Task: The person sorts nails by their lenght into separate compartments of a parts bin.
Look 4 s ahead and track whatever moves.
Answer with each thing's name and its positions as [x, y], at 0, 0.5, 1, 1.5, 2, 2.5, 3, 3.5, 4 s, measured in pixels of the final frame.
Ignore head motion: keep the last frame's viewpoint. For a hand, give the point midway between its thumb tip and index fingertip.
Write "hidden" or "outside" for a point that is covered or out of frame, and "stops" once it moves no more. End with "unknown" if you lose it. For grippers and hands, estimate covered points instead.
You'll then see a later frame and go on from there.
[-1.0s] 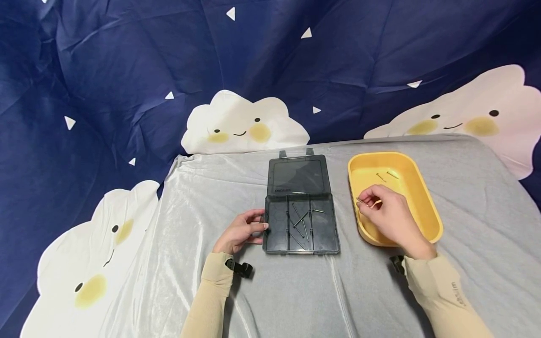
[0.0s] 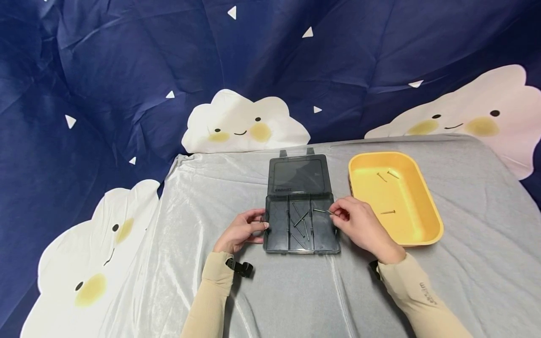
short brass-colored nail: [327, 213] [323, 216] [323, 216] [314, 214] stops
right hand: [338, 215] [334, 220] [333, 220] [339, 213] [355, 205] [380, 202] [397, 204] [396, 211] [394, 214]

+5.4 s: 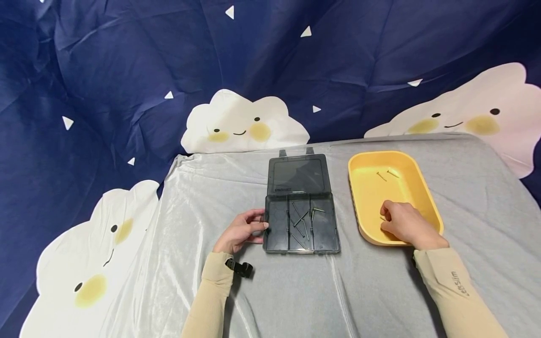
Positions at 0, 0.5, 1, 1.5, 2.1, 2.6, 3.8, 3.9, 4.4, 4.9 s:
short brass-colored nail: [383, 219] [383, 219] [383, 219] [384, 215] [385, 209] [382, 206] [353, 209] [349, 210] [328, 216] [325, 223]
right hand: [390, 221] [391, 221] [391, 220] [391, 216] [391, 210] [387, 207] [359, 210] [355, 212] [339, 219] [334, 223]

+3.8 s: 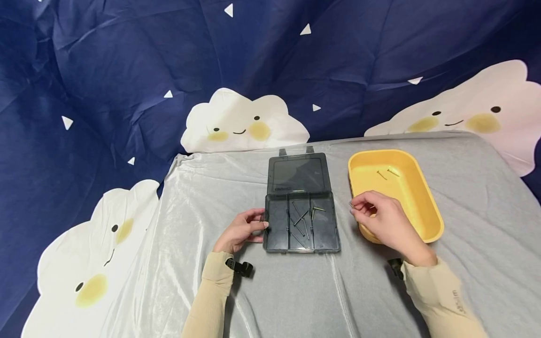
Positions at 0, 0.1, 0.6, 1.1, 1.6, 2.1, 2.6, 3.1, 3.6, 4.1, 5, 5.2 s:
short brass-colored nail: [353, 207] [349, 209] [328, 215] [325, 222] [323, 224] [319, 214] stops
right hand: [359, 209] [355, 211] [340, 218] [335, 222] [335, 218] [346, 207] [368, 183] [391, 154] [386, 172] [383, 179] [387, 187] [388, 190]

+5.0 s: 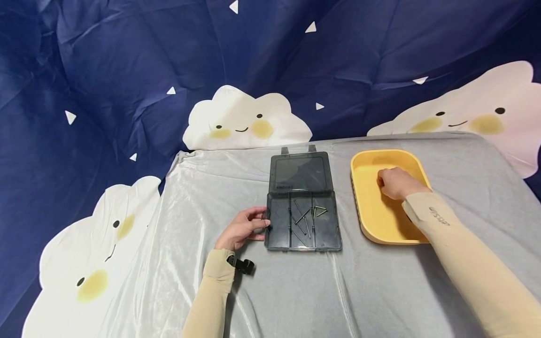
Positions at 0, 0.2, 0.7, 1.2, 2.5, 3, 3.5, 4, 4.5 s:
short brass-colored nail: hidden hidden [384, 191] [386, 186] [373, 179] [359, 183] [337, 195] [324, 208] [322, 213]
right hand: [390, 187] [390, 190] [390, 194] [394, 189] [380, 180] [366, 183] [346, 198] [334, 210] [331, 214]

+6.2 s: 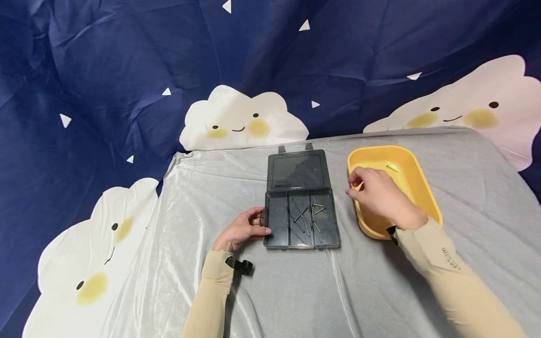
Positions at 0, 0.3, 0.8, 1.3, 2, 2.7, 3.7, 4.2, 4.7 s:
short brass-colored nail: [391, 169] [390, 169] [388, 170] [387, 171] [386, 177] [386, 183] [385, 185] [387, 179] [389, 173]
right hand: [355, 187] [381, 171] [394, 171] [390, 174] [394, 186] [392, 189] [391, 189] [395, 182] [394, 177]

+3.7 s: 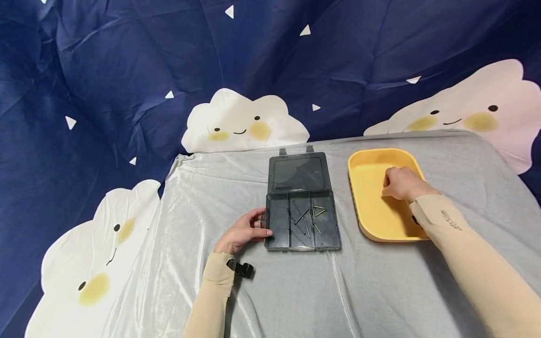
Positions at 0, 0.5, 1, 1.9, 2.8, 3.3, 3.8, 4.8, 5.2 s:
short brass-colored nail: [385, 187] [387, 181] [389, 175] [375, 175] [339, 202] [324, 217] [321, 213] stops
left hand: [276, 222] [276, 222] [276, 222] [275, 222] [276, 222] [276, 222] [276, 222] [272, 193] [274, 194]
right hand: [391, 191] [395, 184] [394, 179] [383, 177] [347, 205] [335, 219] [334, 212] [341, 189] [341, 187]

